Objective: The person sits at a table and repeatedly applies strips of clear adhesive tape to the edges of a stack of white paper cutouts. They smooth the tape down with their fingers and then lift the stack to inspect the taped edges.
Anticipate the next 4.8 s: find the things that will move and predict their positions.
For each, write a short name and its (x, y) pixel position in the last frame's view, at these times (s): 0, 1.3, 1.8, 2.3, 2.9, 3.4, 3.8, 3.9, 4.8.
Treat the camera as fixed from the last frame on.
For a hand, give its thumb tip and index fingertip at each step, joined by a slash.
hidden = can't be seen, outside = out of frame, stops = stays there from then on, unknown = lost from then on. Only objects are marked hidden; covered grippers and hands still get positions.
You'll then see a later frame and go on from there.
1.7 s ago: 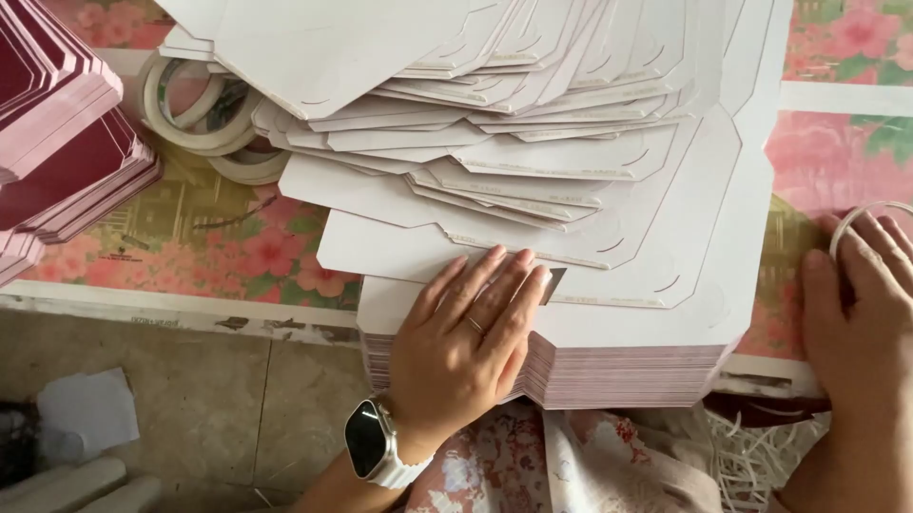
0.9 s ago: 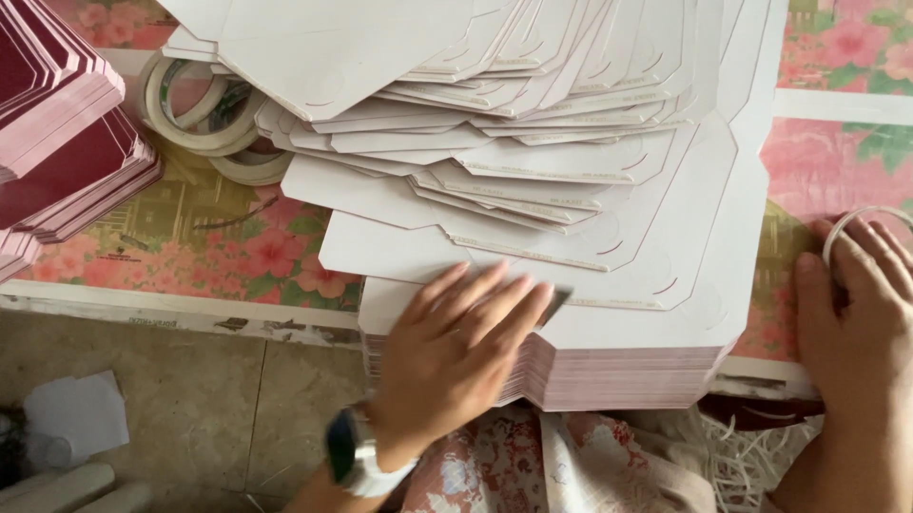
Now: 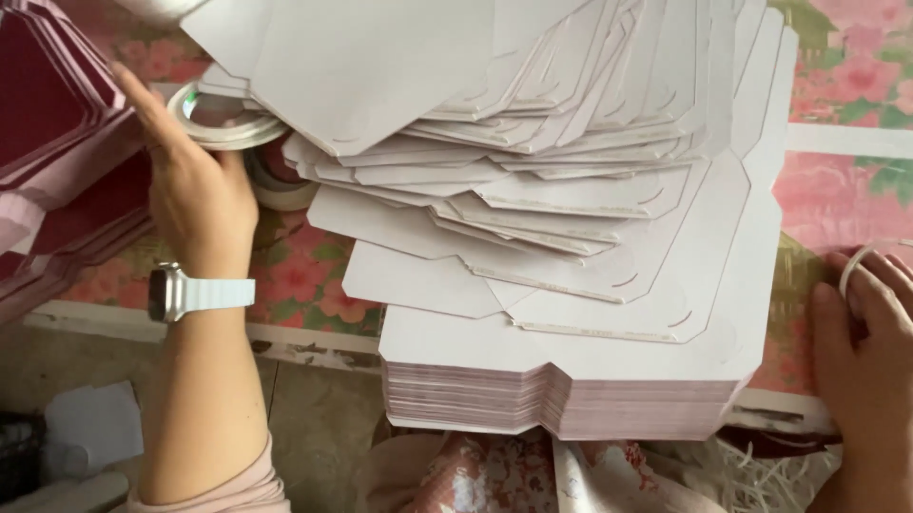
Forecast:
small metal blade: hidden (144, 228) (426, 344) (207, 215) (19, 105) (207, 203) (561, 363) (596, 385) (585, 364)
thin white tape roll: hidden hidden hidden hidden (148, 142) (456, 305) (619, 489) (650, 509) outside
thin white tape roll: (225, 111) (300, 275) (607, 316) (714, 330) (279, 182) (280, 204) stops
white tape roll with loose end: (228, 128) (199, 150) (199, 150) (199, 150) (181, 126) (202, 139) stops
left hand: (218, 138)/(119, 77) (239, 351)/(129, 256) (476, 505)/(447, 320) (377, 328)/(380, 319) (145, 153)/(9, 101) (327, 323)/(240, 263) (529, 483)/(570, 351) outside/(609, 369) (576, 427)/(572, 355)

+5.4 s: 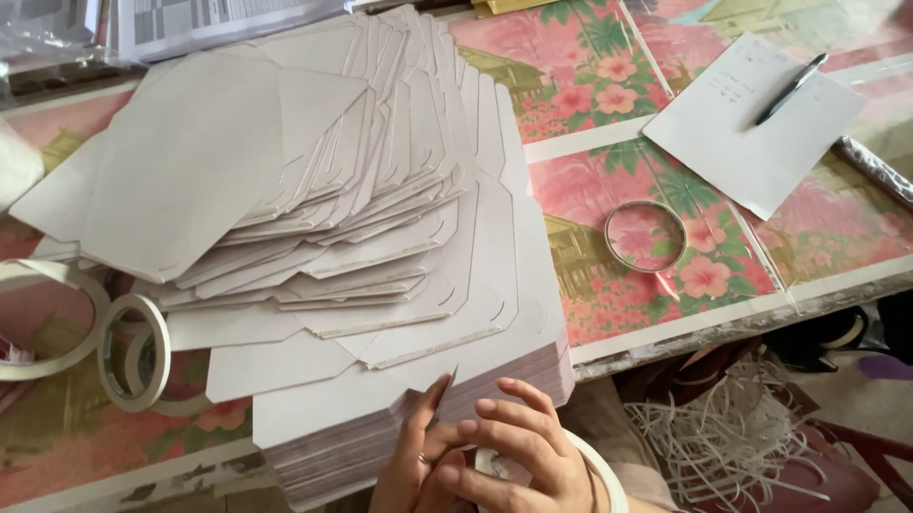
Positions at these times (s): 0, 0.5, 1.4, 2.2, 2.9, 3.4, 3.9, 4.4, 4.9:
small metal blade: (448, 383) (426, 392) hidden hidden (559, 335) (460, 310) (375, 288) (380, 332) (394, 380)
thin white tape roll: (564, 482) (558, 454) (557, 412) (604, 427) (622, 399) (580, 426) (511, 428) (501, 449) (513, 434)
white paper cutout: (414, 373) (414, 373) (414, 373) (414, 373) (414, 373) (416, 373) (413, 332) (380, 341) (400, 343)
left hand: (454, 449)/(440, 379) (462, 442)/(425, 382) (431, 422)/(428, 395) (444, 405)/(435, 395) (524, 365)/(518, 330) (528, 397)/(499, 331) (383, 346)/(351, 291) (393, 389)/(360, 333) (373, 419)/(384, 379)
right hand: (471, 500)/(452, 472) (467, 463)/(458, 407) (486, 363)/(471, 356) (530, 357)/(521, 340) (561, 327)/(563, 324) (517, 381)/(527, 371) (455, 372)/(453, 373) (438, 382)/(436, 385) (443, 366)/(435, 366)

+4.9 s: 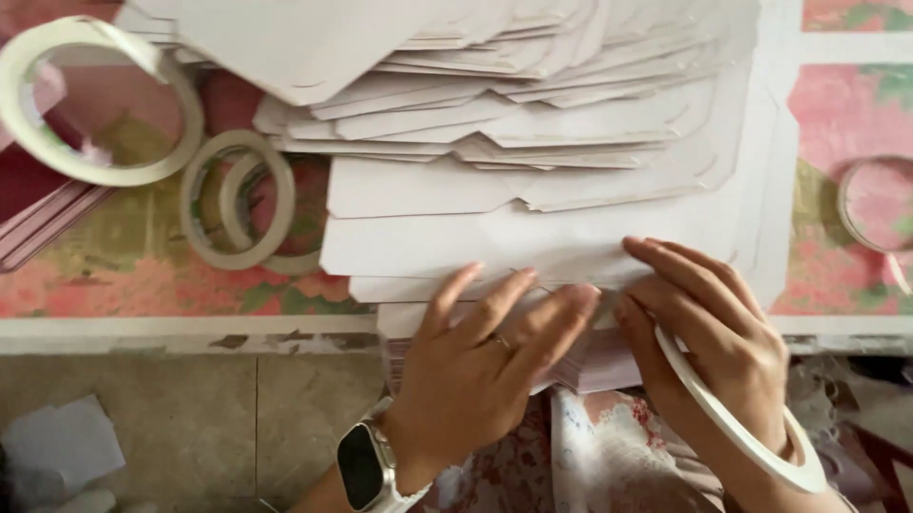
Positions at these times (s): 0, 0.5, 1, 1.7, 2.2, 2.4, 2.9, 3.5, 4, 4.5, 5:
small metal blade: (593, 304) (611, 291) (746, 270) (644, 265) (582, 290) (574, 287) (698, 249) (701, 260) (703, 267) (569, 328) (598, 328)
thin white tape roll: (739, 409) (838, 376) (842, 379) (829, 402) (847, 390) (848, 367) (864, 379) (798, 408) (774, 443) (763, 414) (884, 410)
white paper cutout: (535, 245) (535, 245) (535, 245) (515, 202) (520, 186) (520, 186) (520, 186) hidden hidden hidden hidden
white paper cutout: hidden hidden hidden (560, 259) (560, 259) (560, 259) (567, 252) (531, 238) (514, 246) (524, 247) (524, 247)
left hand: (546, 340)/(587, 300) (589, 328)/(605, 282) (672, 283)/(738, 263) (618, 312)/(632, 254) (570, 315)/(577, 280) (561, 316)/(567, 280) (668, 273)/(694, 234) (666, 331)/(662, 266) (697, 338)/(695, 257) (553, 358)/(567, 330) (569, 345)/(590, 319)
right hand: (634, 298)/(623, 294) (745, 269)/(749, 275) (765, 268)/(773, 275) (704, 310)/(697, 324) (731, 267)/(733, 269) (752, 258)/(754, 264) (788, 259)/(788, 270) (729, 323)/(734, 315) (734, 380)/(745, 375) (664, 324)/(659, 339) (768, 289)/(779, 288)

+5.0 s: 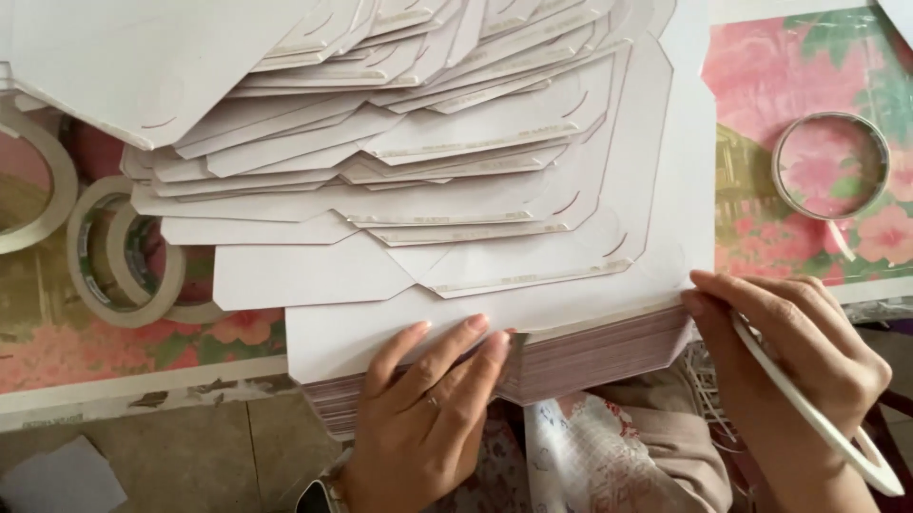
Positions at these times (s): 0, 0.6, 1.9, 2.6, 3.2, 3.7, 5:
small metal blade: (514, 349) (600, 252) (473, 341) (535, 320) (551, 206) (553, 289) (572, 239)
thin white tape roll: (813, 406) (794, 418) (723, 433) (794, 404) (752, 389) (709, 435) (789, 382)
white paper cutout: (499, 311) (498, 264) (444, 262) (444, 262) hidden hidden hidden
white paper cutout: hidden hidden (483, 305) (483, 305) (459, 243) (435, 258) hidden
white paper cutout: hidden hidden hidden hidden (518, 287) (518, 287) (456, 244)
left hand: (490, 368)/(499, 344) (523, 266)/(579, 235) (452, 368)/(460, 338) (531, 361)/(520, 315) (517, 264)/(547, 223) (525, 345)/(532, 287) (525, 270)/(556, 229)
right hand: (695, 281)/(705, 282) (697, 288)/(708, 260) (597, 325)/(567, 299) (686, 274)/(675, 268) (651, 291)/(635, 254) (599, 332)/(581, 310) (666, 287)/(671, 239)

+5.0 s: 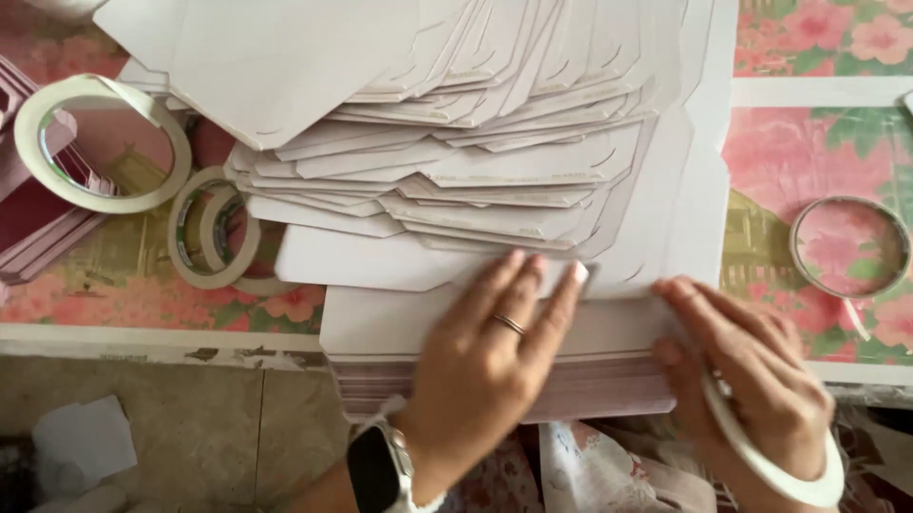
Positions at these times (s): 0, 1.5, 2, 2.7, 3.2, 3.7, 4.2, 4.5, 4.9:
small metal blade: (586, 275) (712, 337) (630, 314) (519, 353) (744, 339) (568, 287) (493, 352) (527, 351) (583, 349)
thin white tape roll: (770, 435) (809, 450) (662, 475) (721, 437) (774, 454) (748, 429) (655, 461) (644, 464) (784, 440)
white paper cutout: (578, 328) (578, 328) (478, 286) (465, 287) (465, 287) (453, 254) hidden hidden hidden
white paper cutout: hidden hidden hidden (499, 328) (499, 328) (466, 276) (457, 284) stops
left hand: (542, 297)/(572, 263) (640, 350)/(655, 323) (595, 359)/(622, 303) (487, 380)/(508, 348) (676, 378)/(699, 332) (572, 340)/(568, 278) (456, 377)/(481, 345) (489, 392)/(515, 357) (561, 386)/(563, 343)
right hand: (669, 332)/(675, 289) (723, 345)/(737, 337) (614, 384)/(608, 367) (652, 356)/(654, 322) (677, 344)/(677, 324) (656, 331)/(663, 296) (572, 359)/(555, 334) (569, 356)/(547, 322) (695, 312)/(694, 312)

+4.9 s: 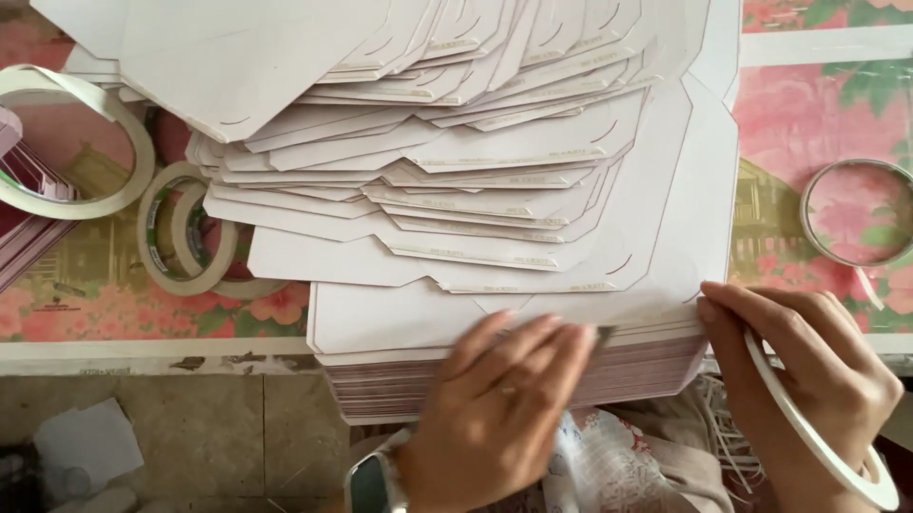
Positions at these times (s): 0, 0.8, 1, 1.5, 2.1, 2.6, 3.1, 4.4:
small metal blade: (601, 338) (602, 279) (644, 309) (526, 351) (780, 331) (604, 290) (503, 351) (602, 282)
thin white tape roll: (813, 420) (787, 437) (726, 487) (720, 463) (829, 444) (799, 421) (674, 450) (783, 434)
white paper cutout: (514, 306) (475, 268) (466, 267) (470, 265) (470, 265) hidden hidden hidden
white paper cutout: hidden hidden hidden (516, 315) (516, 315) (477, 276) (462, 275) hidden
white paper cutout: hidden hidden hidden hidden hidden hidden (506, 318) (473, 272)
left hand: (578, 377)/(580, 333) (604, 347)/(601, 269) (608, 364)/(631, 292) (502, 380)/(514, 348) (705, 381)/(739, 322) (600, 349)/(603, 277) (476, 380)/(496, 353) (616, 346)/(604, 272)
right hand: (713, 290)/(713, 291) (692, 310)/(700, 288) (633, 376)/(624, 363) (637, 339)/(622, 310) (716, 315)/(697, 301) (693, 314)/(697, 286) (587, 332)/(562, 305) (698, 310)/(699, 291)

